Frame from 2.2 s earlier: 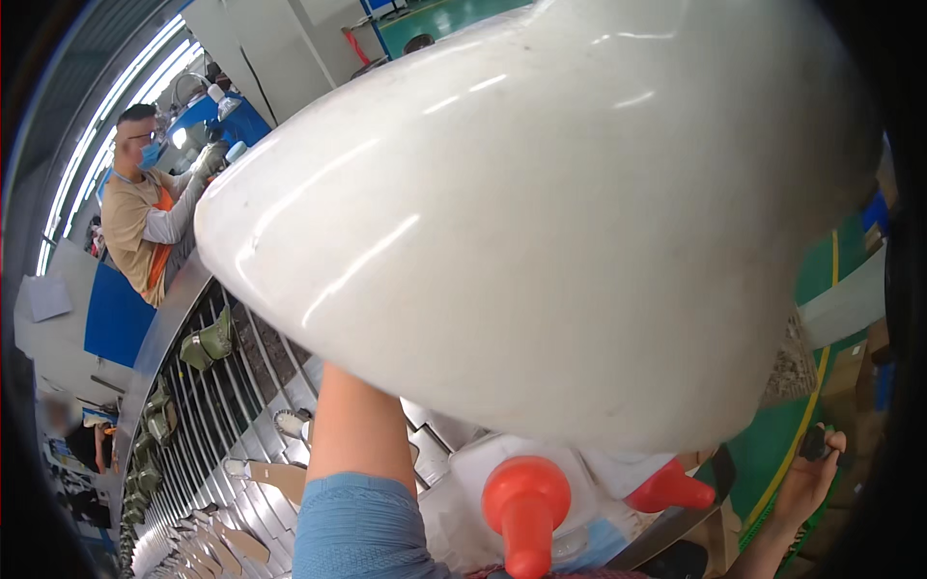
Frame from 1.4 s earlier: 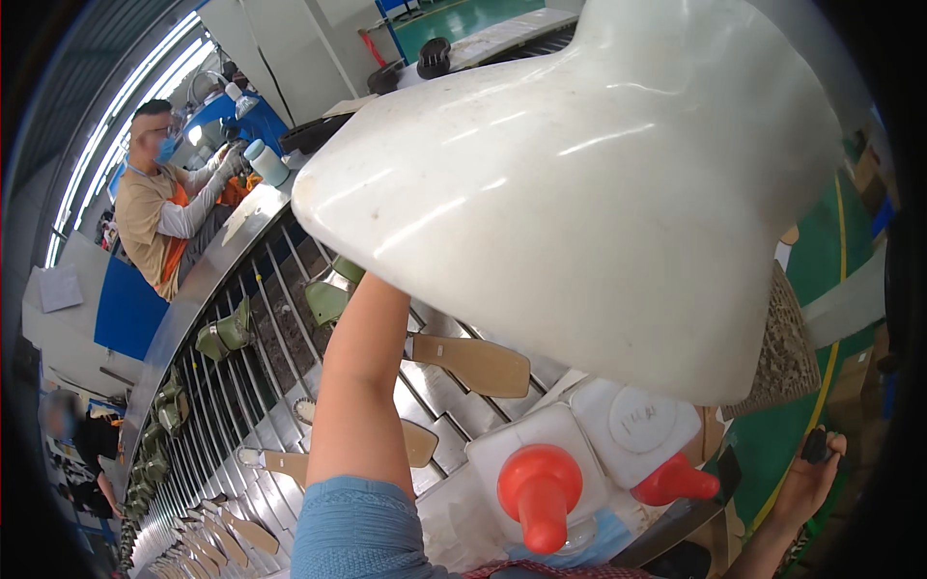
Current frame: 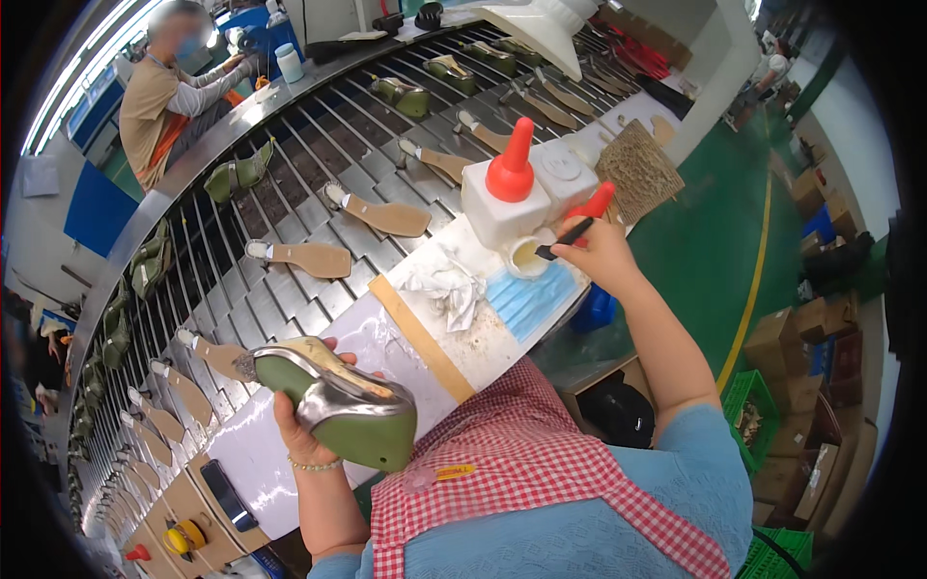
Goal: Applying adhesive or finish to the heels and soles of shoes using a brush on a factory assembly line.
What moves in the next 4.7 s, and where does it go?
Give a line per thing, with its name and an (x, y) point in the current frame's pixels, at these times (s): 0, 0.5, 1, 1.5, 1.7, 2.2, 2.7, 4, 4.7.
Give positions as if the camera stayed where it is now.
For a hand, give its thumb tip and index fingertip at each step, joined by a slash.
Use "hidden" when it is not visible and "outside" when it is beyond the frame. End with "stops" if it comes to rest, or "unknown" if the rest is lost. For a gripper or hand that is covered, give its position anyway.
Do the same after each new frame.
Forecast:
black-handled glue brush: (566, 237) (548, 242) (560, 248) (486, 363) (456, 389) (449, 430) (461, 357) (532, 324) (557, 258)
silver shoe on green last: (330, 401) (305, 387) (357, 407) (411, 410) (407, 412) (407, 415) (340, 390) (399, 428) (347, 418)
left hand: (262, 397)/(316, 337) (309, 394)/(287, 358) (401, 397)/(340, 362) (429, 399)/(370, 380) (427, 404)/(372, 385) (411, 408)/(375, 384) (371, 416)/(354, 376) (396, 463)/(404, 416) (318, 424)/(341, 391)
right hand: (559, 249)/(565, 236) (544, 253)/(547, 244) (571, 236)/(565, 251) (482, 375)/(475, 354) (449, 404)/(444, 385) (436, 443)/(434, 428) (463, 364)/(451, 345) (512, 343)/(515, 321) (544, 267)/(548, 257)

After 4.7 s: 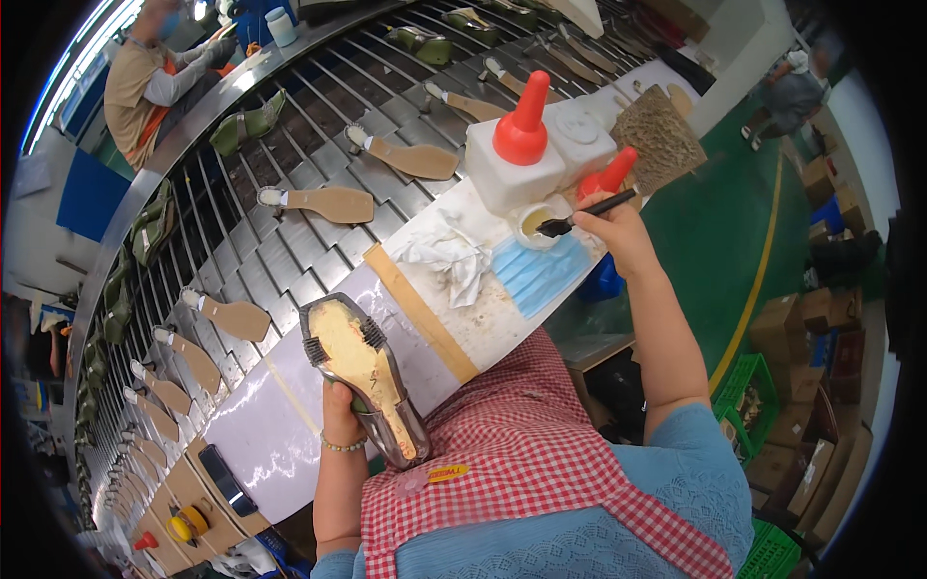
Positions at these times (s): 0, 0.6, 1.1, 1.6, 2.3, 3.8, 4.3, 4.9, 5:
black-handled glue brush: (587, 213) (587, 225) (487, 401) (493, 429) (462, 359) (402, 418) (544, 316) (669, 221) (666, 218)
silver shoe on green last: (365, 379) (385, 368) (399, 386) (398, 393) (343, 439) (345, 453) (190, 264) (347, 61) (340, 64)
left hand: (334, 386)/(358, 351) (352, 346)/(389, 328) (385, 366)/(407, 344) (388, 378)/(408, 352) (391, 436)/(330, 402) (391, 453)/(322, 431) (203, 283)/(195, 253) (346, 74)/(332, 61) (335, 76)/(323, 71)
right hand: (573, 221)/(576, 212) (620, 216)/(598, 218) (477, 424)/(472, 408) (473, 446)/(474, 428) (450, 368)/(446, 352) (384, 428)/(385, 415) (531, 328)/(529, 305) (672, 220)/(672, 223) (667, 219)/(665, 220)

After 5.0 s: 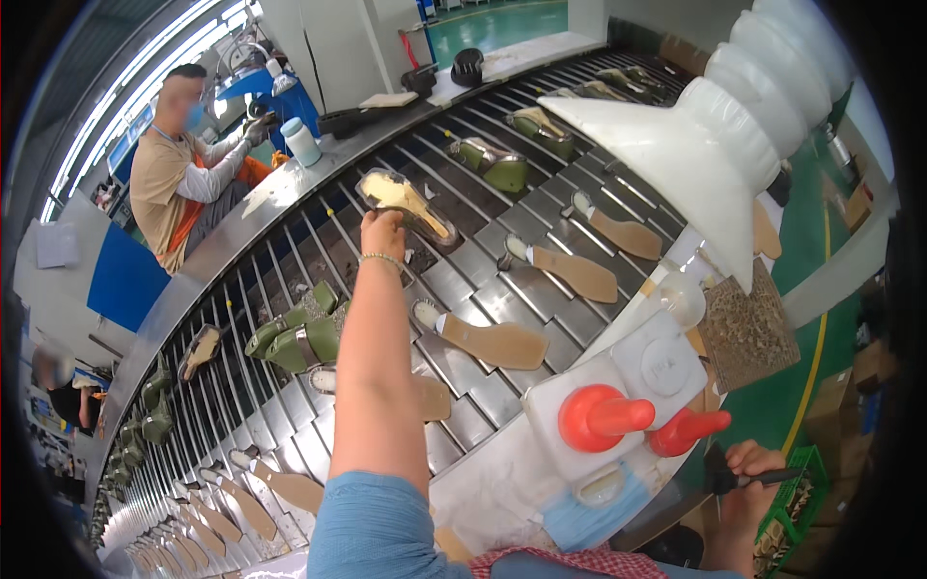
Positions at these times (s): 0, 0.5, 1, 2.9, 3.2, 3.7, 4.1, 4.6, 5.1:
black-handled glue brush: (753, 475) (695, 510) (636, 476) outside outside outside outside outside (595, 509)
silver shoe on green last: (407, 207) (425, 214) stops
silver shoe on green last: (311, 345) (343, 337) (220, 444) outside outside outside outside outside outside
left hand: (401, 214)/(387, 203) (337, 358)/(335, 320) (195, 452)/(202, 415) outside outside outside outside outside outside/(388, 575)
right hand: (753, 487)/(752, 467) (691, 519)/(696, 494) (627, 489)/(638, 474) outside outside outside outside outside (589, 517)/(603, 503)

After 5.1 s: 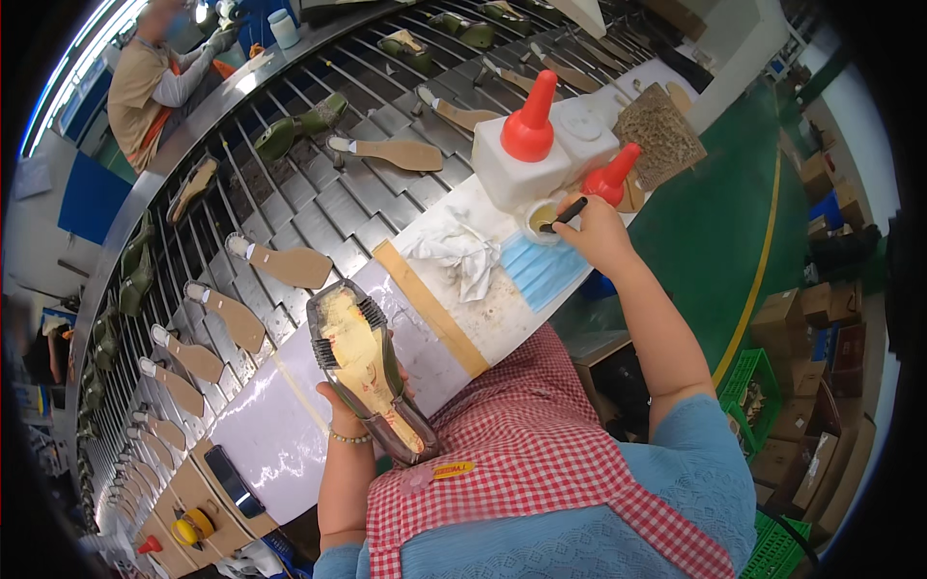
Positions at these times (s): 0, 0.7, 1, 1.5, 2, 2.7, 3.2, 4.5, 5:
black-handled glue brush: (565, 216) (593, 206) (535, 337) (491, 399) (491, 432) (440, 351) (428, 356) (662, 233) (678, 205)
silver shoe on green last: (369, 372) (378, 371) (417, 362) (423, 378) (426, 380) (376, 423) (374, 425) (304, 65) (332, 71)
left hand: (304, 391)/(386, 331) (308, 371)/(401, 325) (357, 346)/(434, 333) (367, 355)/(447, 342) (365, 360)/(445, 351) (398, 409)/(354, 411) (398, 415)/(353, 417) (298, 80)/(295, 66) (325, 72)/(317, 65)
right hand: (562, 225)/(570, 210) (614, 202)/(602, 205) (534, 354)/(527, 331) (468, 415)/(467, 399) (476, 453)/(475, 437) (429, 361)/(427, 346) (413, 371)/(408, 358) (679, 230)/(667, 226) (699, 204)/(691, 201)

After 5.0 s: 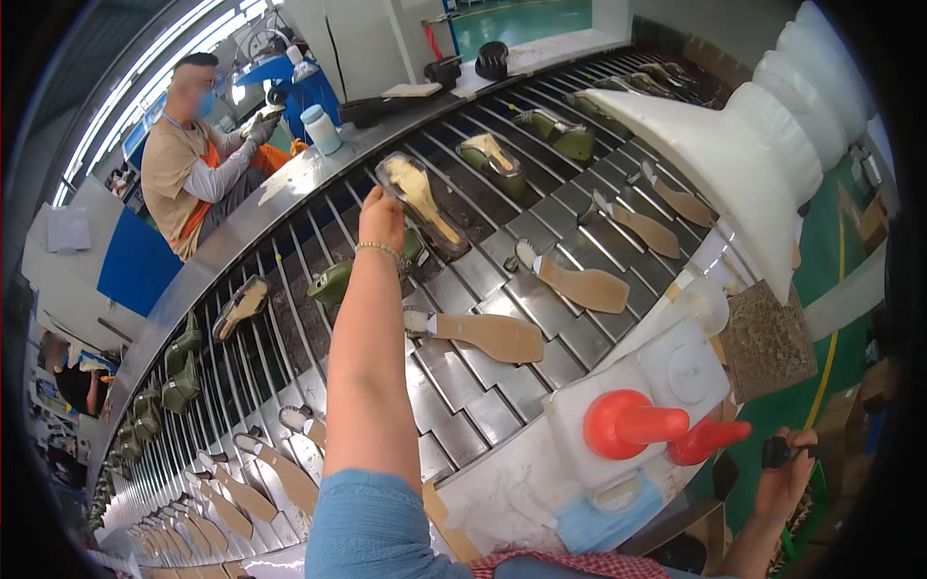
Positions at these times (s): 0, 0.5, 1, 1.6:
black-handled glue brush: (785, 452) (759, 495) (642, 500) (663, 493)
silver shoe on green last: (422, 206) (440, 221) stops
silver shoe on green last: (348, 275) (379, 255) (281, 547) outside
left hand: (413, 199)/(403, 183) (376, 284)/(356, 257) (255, 538)/(249, 499) outside/(379, 561)
right hand: (804, 457)/(798, 446) (757, 502)/(759, 481) (637, 509)/(647, 496) (658, 497)/(661, 485)

